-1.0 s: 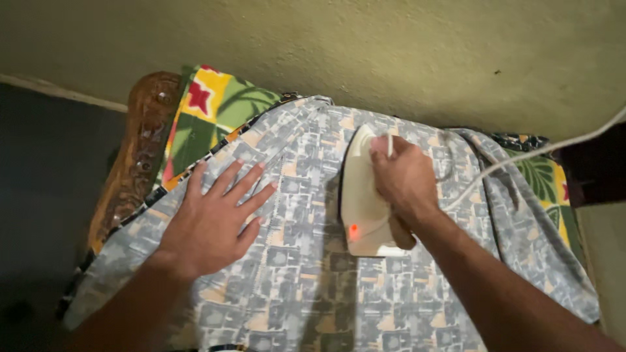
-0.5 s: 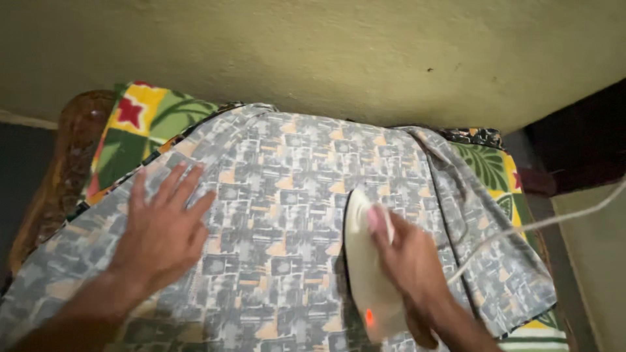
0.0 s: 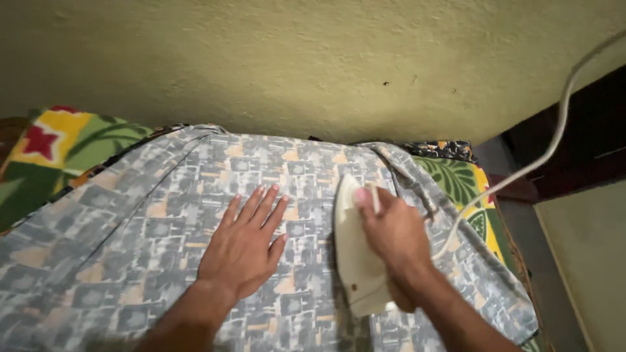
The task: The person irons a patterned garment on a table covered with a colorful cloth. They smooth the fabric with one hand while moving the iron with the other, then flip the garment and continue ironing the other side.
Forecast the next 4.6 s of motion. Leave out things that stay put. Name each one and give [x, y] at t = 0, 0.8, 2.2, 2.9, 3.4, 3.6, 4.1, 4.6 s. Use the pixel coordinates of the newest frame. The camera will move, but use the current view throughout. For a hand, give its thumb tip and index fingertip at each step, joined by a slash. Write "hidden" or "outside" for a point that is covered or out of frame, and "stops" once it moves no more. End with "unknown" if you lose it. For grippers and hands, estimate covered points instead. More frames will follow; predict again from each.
white corded clothes iron: [366, 249] [382, 262] [344, 299] outside [273, 278] [276, 294] [284, 331] outside
grey and black patterned shirt: [269, 264] [269, 264] [269, 264] [269, 264] [269, 264] [269, 264] [264, 260] [308, 257]
left hand: [284, 235]/[286, 194] [281, 239]/[285, 198] [246, 308]/[246, 256] [177, 299]/[173, 242] [158, 297]/[166, 249] [73, 273]/[65, 226] outside outside/[248, 350]
right hand: [358, 190]/[373, 195] [376, 212]/[382, 209] [330, 238]/[345, 233] [268, 294]/[281, 283] [264, 216]/[285, 227] [266, 233]/[284, 237] [278, 270]/[296, 257] [294, 294]/[306, 281]

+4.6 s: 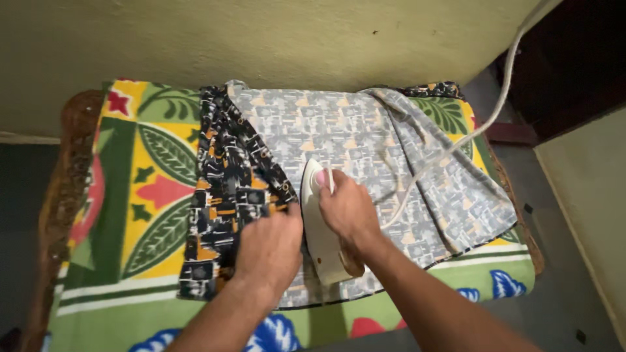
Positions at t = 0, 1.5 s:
white corded clothes iron: [329, 223] [373, 147]
left hand: [284, 243]/[289, 220] [255, 251]/[245, 191]
right hand: [320, 174]/[328, 174] [353, 155]/[339, 125]

